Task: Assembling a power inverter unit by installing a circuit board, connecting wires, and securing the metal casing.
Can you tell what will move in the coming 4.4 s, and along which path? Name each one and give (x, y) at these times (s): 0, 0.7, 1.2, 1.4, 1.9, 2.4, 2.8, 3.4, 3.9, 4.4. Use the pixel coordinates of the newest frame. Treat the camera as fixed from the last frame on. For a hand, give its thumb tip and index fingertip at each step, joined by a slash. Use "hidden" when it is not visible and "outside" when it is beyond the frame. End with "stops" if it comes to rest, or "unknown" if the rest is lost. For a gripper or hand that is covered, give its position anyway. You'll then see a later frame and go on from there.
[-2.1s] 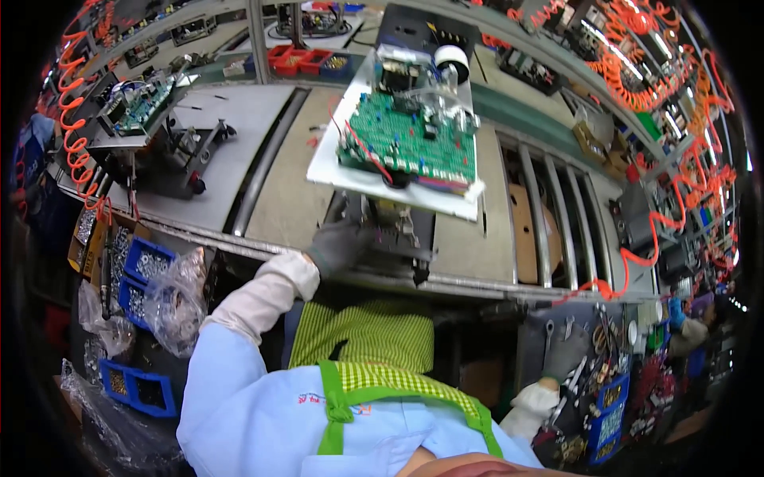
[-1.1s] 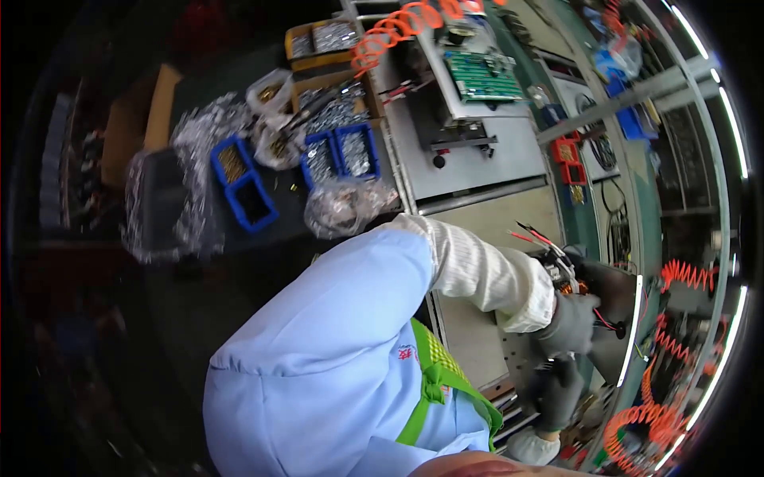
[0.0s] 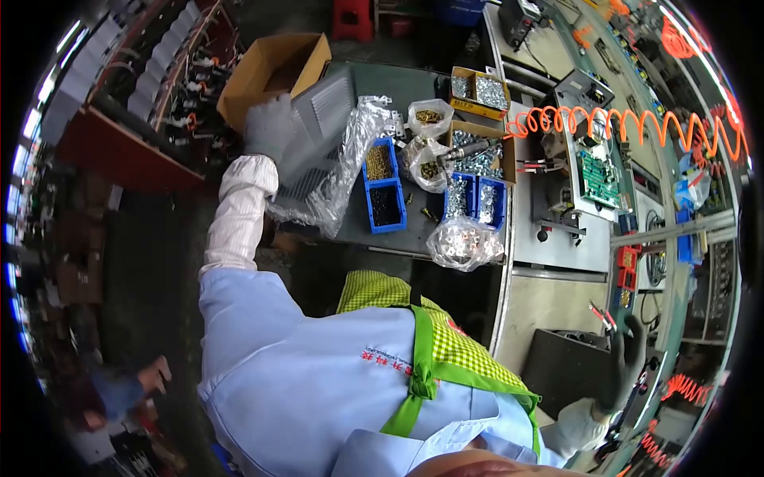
inverter chassis with green circuit board: (575, 367) (618, 405) stops
gray vented metal cover panel: (313, 125) (673, 414) (672, 412) (649, 397) (642, 394) (642, 393) (636, 392) (635, 393) (627, 392) (626, 383)
left hand: (288, 108)/(280, 108) (694, 382)/(701, 378) (693, 381)/(691, 375) (666, 364)/(660, 361) (658, 360)/(650, 361) (653, 359)/(644, 358) (662, 352)/(673, 351) (657, 352)/(665, 352) (659, 351)/(666, 352) (661, 342)/(667, 344)
right hand: (620, 334)/(630, 316) (657, 465)/(673, 433) (647, 460)/(649, 451) (632, 439)/(637, 428) (626, 435)/(630, 425) (625, 437)/(624, 426) (620, 441)/(620, 430) (614, 443)/(611, 433) (643, 425)/(637, 422) (640, 419)/(636, 420)

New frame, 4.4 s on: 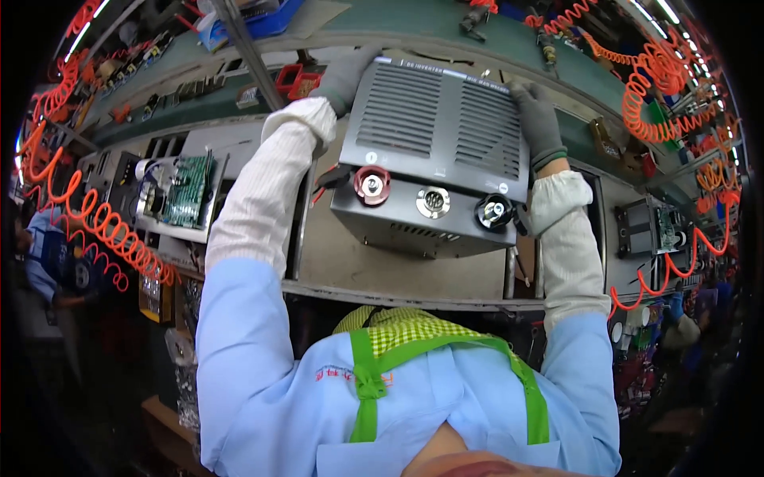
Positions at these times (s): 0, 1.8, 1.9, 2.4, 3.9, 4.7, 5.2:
gray vented metal cover panel: (439, 125) (457, 124) (463, 129) (458, 132) (455, 131) (457, 122) (457, 122)
left hand: (379, 63)/(385, 47) (396, 59)/(402, 51) (398, 63)/(403, 55) (389, 69)/(396, 56) (388, 121)/(384, 141) (309, 208)/(316, 197) (264, 385)/(256, 383)
right hand: (514, 85)/(516, 86) (548, 99)/(531, 98) (547, 107)/(534, 106) (545, 110)/(532, 107) (416, 33)/outside (574, 257)/(531, 229) (299, 388)/(304, 354)

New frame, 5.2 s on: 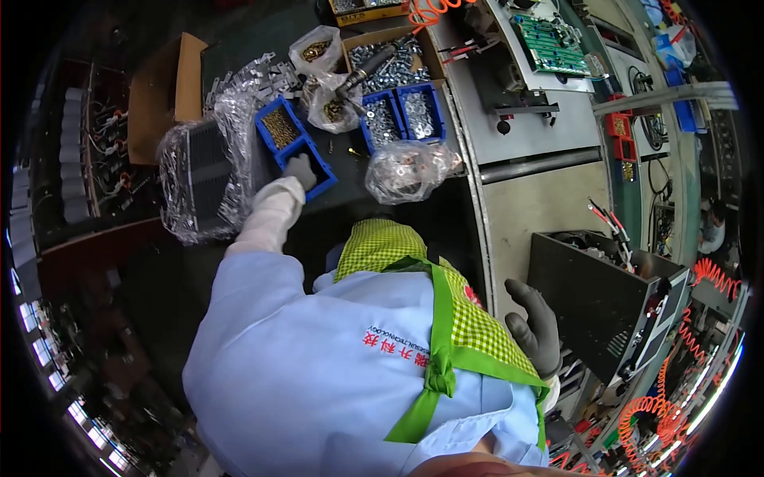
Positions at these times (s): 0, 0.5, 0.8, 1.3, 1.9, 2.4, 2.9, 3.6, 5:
inverter chassis with green circuit board: (597, 301) (597, 301) (597, 301) (597, 301) (597, 301) (597, 301) (597, 301) (597, 301) (608, 317)
pneumatic screwdriver with orange coiled hose: hidden hidden hidden hidden hidden hidden (471, 389) (504, 363) (580, 374)
left hand: (308, 174)/(302, 161) (306, 160)/(308, 156) (295, 156)/(306, 153) (293, 161)/(303, 159) (306, 134)/(307, 133) (501, 194)/(506, 203) (560, 307)/(555, 308) (586, 317)/(575, 324) (664, 271)/(655, 276)
right hand: (511, 319)/(516, 286) (463, 285)/(467, 259) (450, 275)/(457, 249) (445, 286)/(453, 267) (444, 315)/(447, 311) (489, 365)/(492, 362) (460, 398)/(463, 386) (479, 377)/(480, 366) (569, 391)/(562, 368)

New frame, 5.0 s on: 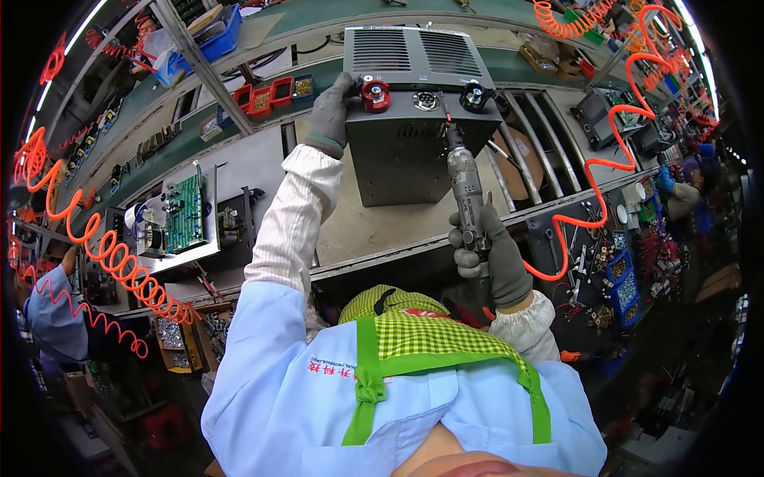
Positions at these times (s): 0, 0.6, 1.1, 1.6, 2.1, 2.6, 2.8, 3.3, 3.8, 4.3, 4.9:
inverter chassis with green circuit board: (415, 134) (418, 132) (408, 130) (408, 130) (408, 130) (421, 131) (424, 128) (430, 123) stops
pneumatic screwdriver with orange coiled hose: (467, 191) (457, 181) (404, 247) (392, 260) (398, 258) (386, 196) (381, 195) (376, 188) (423, 253) (423, 263) (441, 267)
left hand: (343, 75)/(356, 83) (347, 70)/(365, 83) (323, 150)/(333, 145) (309, 155)/(332, 170) (319, 139)/(343, 158) (376, 65)/(359, 68) (378, 68)/(364, 70) (356, 72)/(356, 82) (330, 160)/(342, 156) (347, 145)/(368, 160) (385, 146)/(404, 165)
right hand: (487, 205)/(457, 221) (479, 195)/(445, 208) (429, 283)/(412, 276) (419, 293)/(402, 290) (429, 273)/(400, 289) (406, 207)/(382, 223) (401, 205)/(376, 221) (388, 210)/(370, 221) (439, 298)/(424, 280) (446, 307)/(426, 290) (467, 296)/(439, 294)

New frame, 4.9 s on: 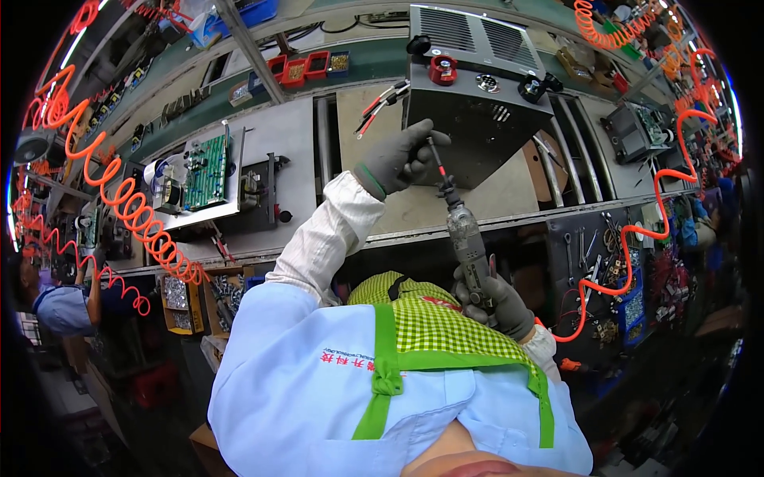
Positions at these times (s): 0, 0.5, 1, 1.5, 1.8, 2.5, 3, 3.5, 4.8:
inverter chassis with green circuit board: (472, 110) (471, 123) (472, 121) (489, 109) (472, 109) (480, 149) (459, 192) (433, 132) (428, 118)
gray vented metal cover panel: (475, 38) (467, 36) (474, 37) (489, 36) (483, 37) (501, 105) (473, 289) (440, 202) hidden
pneumatic screwdriver with orange coiled hose: (468, 248) (547, 196) (554, 177) (582, 179) (568, 77) (572, 123) (550, 245) (492, 184) (475, 153)
left hand: (426, 121)/(442, 142) (546, 83)/(543, 67) (525, 77)/(518, 72) (485, 102)/(479, 98) (389, 108)/(431, 135) (397, 178)/(428, 203) (387, 284)/(399, 284) (366, 194)/(372, 204) (476, 212)/(479, 209)
right hand: (492, 280)/(462, 276) (556, 217)/(531, 213) (569, 191)/(541, 195) (570, 203)/(562, 190) (555, 76)/(556, 85) (557, 145)/(547, 130) (514, 288)/(529, 260) (478, 210)/(488, 194) (542, 129)/(561, 99)

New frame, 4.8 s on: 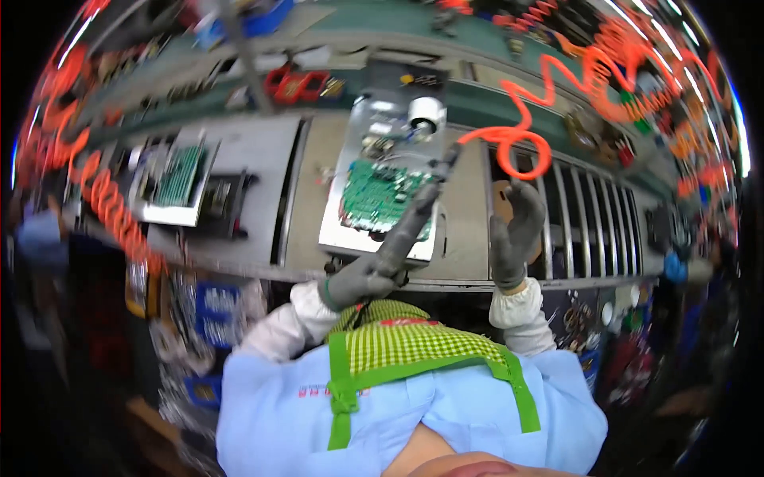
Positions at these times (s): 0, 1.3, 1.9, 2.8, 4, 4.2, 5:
pneumatic screwdriver with orange coiled hose: (408, 227) (488, 258) (449, 226) (466, 250) (391, 272) (385, 273) (404, 261)
left hand: (390, 289)/(399, 285) (464, 305)/(466, 293) (426, 260)/(429, 275) (392, 262)/(402, 252) (306, 226)/(319, 226) (310, 224)/(324, 229) (316, 228)/(319, 228)
right hand: (490, 215)/(523, 183) (618, 163)/(604, 140) (479, 206)/(452, 183) (489, 284)/(450, 247) (376, 301)/(374, 242) (370, 298)/(372, 241) (366, 279)/(369, 233)

